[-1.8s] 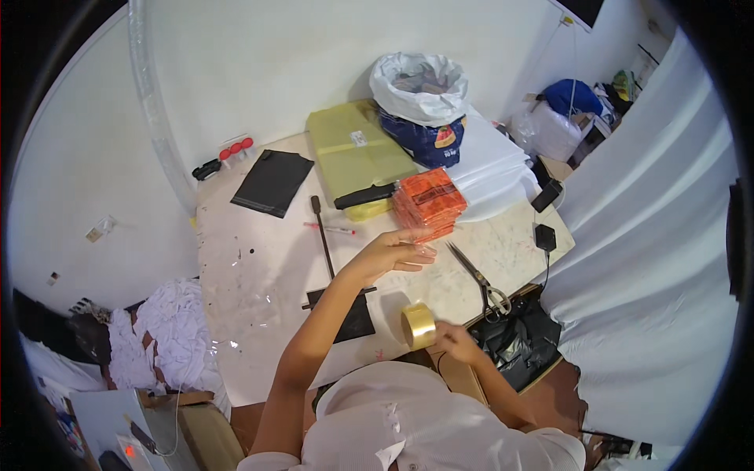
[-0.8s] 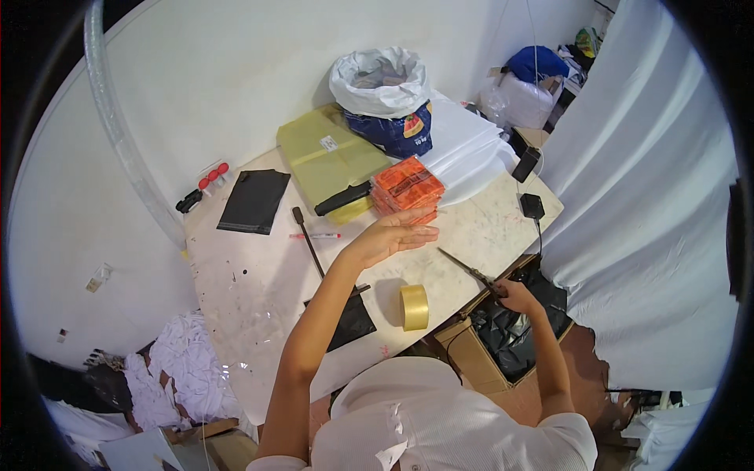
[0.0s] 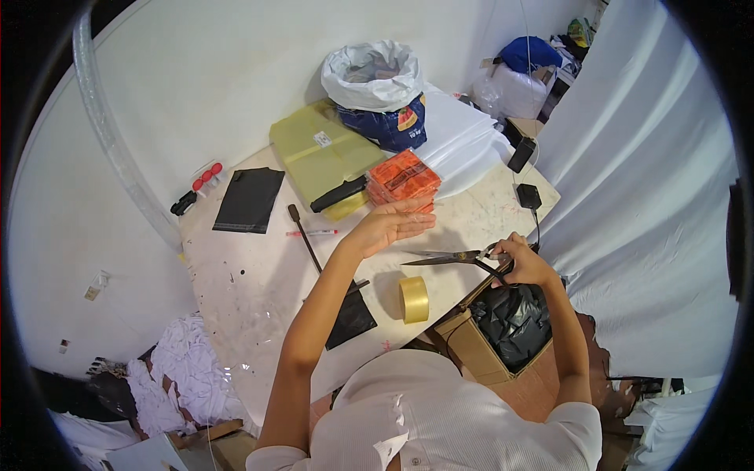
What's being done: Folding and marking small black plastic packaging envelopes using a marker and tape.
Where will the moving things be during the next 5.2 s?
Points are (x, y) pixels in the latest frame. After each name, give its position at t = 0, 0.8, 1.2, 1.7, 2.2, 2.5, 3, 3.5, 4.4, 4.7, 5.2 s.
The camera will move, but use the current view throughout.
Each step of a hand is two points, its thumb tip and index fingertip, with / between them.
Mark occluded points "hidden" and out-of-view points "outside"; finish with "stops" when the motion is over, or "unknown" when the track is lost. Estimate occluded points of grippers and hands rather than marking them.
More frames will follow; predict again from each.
large metal scissors: (467, 257) (460, 255) (441, 261) stops
small folded black plastic envelope: (352, 318) (352, 318) (352, 318) (352, 318) (352, 318) (352, 318) (344, 315) (342, 316) (331, 314) (340, 313) (317, 344)
black T-handle wrench: (312, 252) (312, 252) (312, 252) (312, 252) (312, 252) (312, 252) (312, 252) (312, 252) (312, 252) (312, 252) (319, 267)
white marker with red cap: (313, 232) (313, 232) (313, 232) (313, 232) (313, 232) (313, 232) (313, 232) (313, 232) (313, 232) (313, 232) (329, 251)
piece of clear tape: hidden (392, 203) (358, 234) (375, 272) (350, 311) (347, 319) (341, 318) (343, 322) hidden hidden hidden
left hand: (413, 213)/(427, 202) (379, 187)/(392, 175) (333, 218)/(357, 203) (371, 319)/(382, 239) (337, 335)/(341, 328) (339, 339)/(336, 328) (325, 327)/(315, 319) (322, 321)/(313, 315) (322, 332)/(309, 320) (329, 324)/(319, 331) (311, 338)/(319, 336)
right hand: (497, 286)/(497, 257) (483, 276)/(483, 258) (464, 280)/(463, 266) (396, 271)/(385, 270) (366, 295)/(362, 293) (359, 307)/(355, 301) (357, 306)/(355, 289) (361, 306)/(357, 303) (356, 309)/(351, 286) (328, 246)/(327, 229) (337, 265)/(350, 257)

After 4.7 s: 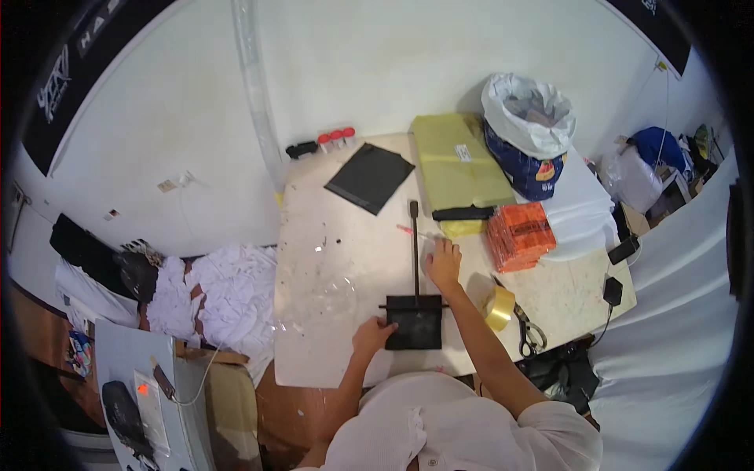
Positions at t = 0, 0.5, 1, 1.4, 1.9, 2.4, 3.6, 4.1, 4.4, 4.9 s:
small folded black plastic envelope: (413, 323) (387, 345) (370, 339) (376, 336) (434, 318) stops
black T-handle wrench: (416, 257) (418, 274) (402, 269) (404, 261) (400, 262) (395, 255) stops
white marker with red cap: (422, 234) (428, 261) (420, 251) (434, 246) (500, 290) (474, 290) (487, 291) (445, 318) (436, 321) (438, 318)
left hand: (395, 326)/(381, 326) (376, 332)/(383, 333) (357, 330)/(362, 331) (389, 339)/(385, 338) (395, 318)/(386, 296) (453, 316)/(445, 311) (442, 342)/(432, 329) (407, 348)/(395, 345) stops
right hand: (429, 255)/(435, 240) (428, 276)/(442, 273) (411, 264)/(422, 268) (439, 259)/(449, 261) (518, 271)/(511, 265) (476, 283)/(477, 288) (466, 290)/(464, 286) (431, 321)/(433, 319) stops

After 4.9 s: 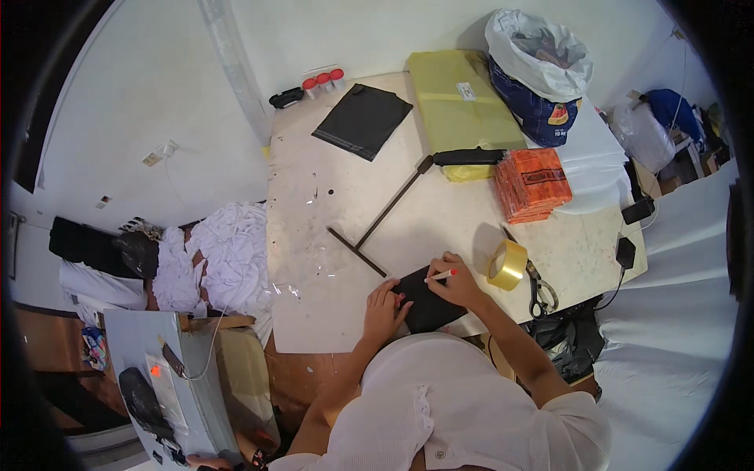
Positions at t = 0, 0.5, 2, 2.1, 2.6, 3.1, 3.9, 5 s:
small folded black plastic envelope: (429, 299) (429, 299) (429, 299) (429, 299) (433, 306) (478, 319) (627, 343) (598, 362)
white marker with red cap: (442, 276) (447, 272) (458, 269) (453, 273) (506, 253) (524, 270) (602, 367) (584, 391)
left hand: (409, 304)/(397, 301) (409, 304)/(397, 302) (409, 303)/(396, 301) (409, 303)/(398, 297) (403, 279)/(385, 279) (407, 253)/(425, 249) (592, 263)/(598, 266) (585, 381)/(589, 373)
right hand: (430, 280)/(434, 276) (434, 277)/(440, 274) (443, 274)/(448, 271) (442, 274)/(447, 272) (498, 245)/(489, 240) (497, 277)/(515, 252) (608, 347)/(623, 352) (595, 393)/(585, 390)

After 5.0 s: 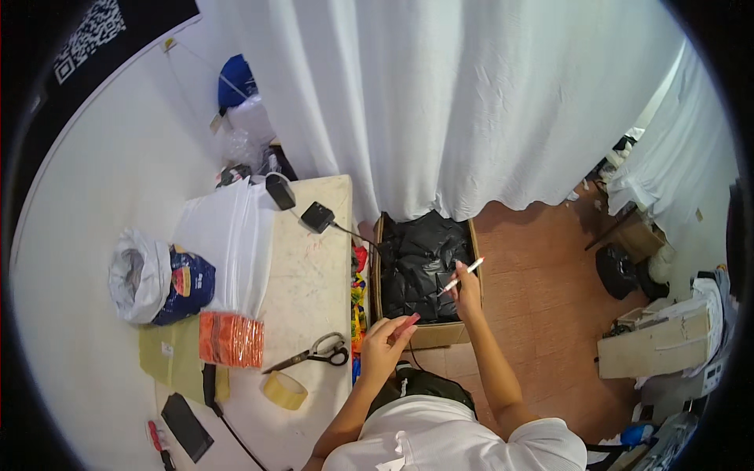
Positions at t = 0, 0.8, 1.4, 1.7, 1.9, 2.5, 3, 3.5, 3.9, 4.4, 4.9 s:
white marker with red cap: (462, 277) (333, 356) (252, 426) (276, 465) outside outside (224, 415) (222, 404) stops
black plastic mailer envelope: (186, 427) (186, 427) (186, 427) (186, 427) (186, 427) (186, 427) (186, 427) (186, 429) (204, 444) (211, 447) (214, 447)
stack of black plastic envelopes: (186, 427) (186, 427) (186, 427) (186, 427) (186, 427) (186, 427) (186, 427) (185, 427) (206, 441) (214, 444) (219, 443)
left hand: (414, 328)/(409, 319) (349, 386)/(340, 380) (283, 424)/(293, 427) (261, 417)/(274, 415) (253, 419)/(269, 419) (227, 443)/(226, 422) (219, 419)/(202, 418) (211, 424)/(209, 424) (233, 445)/(216, 446) (244, 455)/(227, 454) (235, 462)/(231, 465)
right hand: (463, 268)/(456, 283) (334, 341)/(347, 351) (256, 353)/(242, 377) (280, 403)/(316, 419) (296, 456)/(323, 444) outside (242, 415)/(241, 412) (262, 443)/(244, 439) (253, 442)/(239, 436) (251, 443)/(242, 437) (246, 443)/(244, 434)

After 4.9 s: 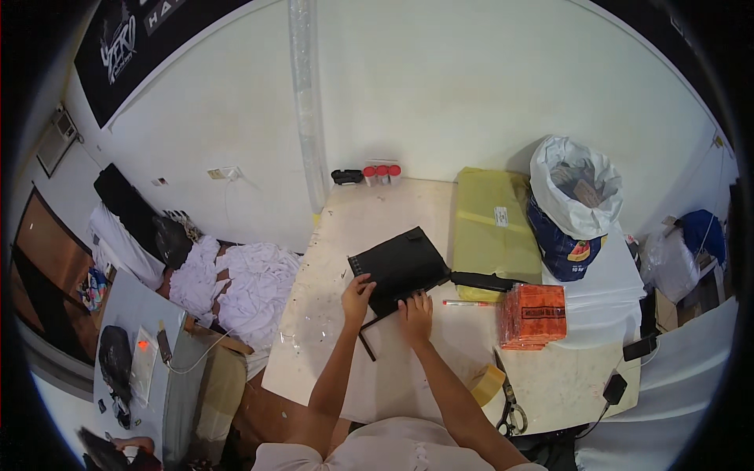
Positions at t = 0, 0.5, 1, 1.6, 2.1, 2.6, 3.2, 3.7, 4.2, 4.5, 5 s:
black plastic mailer envelope: (399, 270) (391, 256) (349, 350) (422, 347) (425, 355) (411, 372) (421, 363) (426, 384) (416, 377) (428, 369) (424, 372)
left hand: (373, 282)/(367, 274) (345, 266)/(340, 248) (343, 320)/(346, 299) (401, 368)/(395, 329) (411, 360)/(412, 322) (387, 341)/(386, 320) (444, 362)/(449, 352) (446, 364)/(448, 355) (369, 317)/(374, 315) (290, 305)/(295, 301) (316, 321)/(302, 306)
right hand: (400, 302)/(408, 297) (389, 278)/(398, 278) (393, 314)/(399, 279) (446, 361)/(448, 351) (468, 357)/(486, 318) (460, 351)/(455, 344) (453, 356)/(447, 358) (450, 368)/(448, 364) (457, 372)/(453, 368) (479, 364)/(474, 359) (463, 369)/(466, 362)

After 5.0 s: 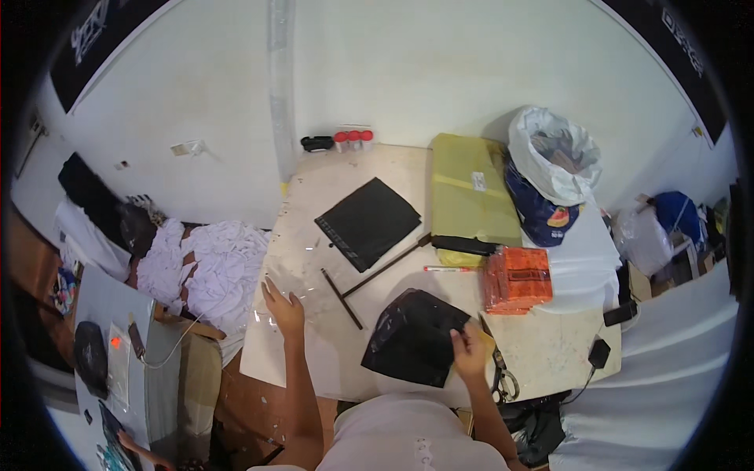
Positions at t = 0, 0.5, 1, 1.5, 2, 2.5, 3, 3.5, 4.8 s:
black plastic mailer envelope: (413, 338) (409, 349) (393, 351) (391, 348) (393, 338) (394, 332) (394, 331) (394, 328) (393, 337)
left hand: (288, 295)/(272, 280) (354, 309)/(344, 289) (330, 311)/(358, 315) (362, 321)/(363, 319) (360, 300)/(352, 301) (357, 283)/(355, 291) (360, 279)/(358, 287) (362, 281)/(360, 280) (354, 304)/(358, 300)
right hand: (450, 333)/(452, 325) (448, 345)/(452, 335) (432, 342)/(430, 330) (431, 324)/(433, 319) (437, 308)/(441, 304) (437, 301)/(440, 298) (439, 294)/(441, 292) (440, 292)/(445, 288) (438, 314)/(438, 309)

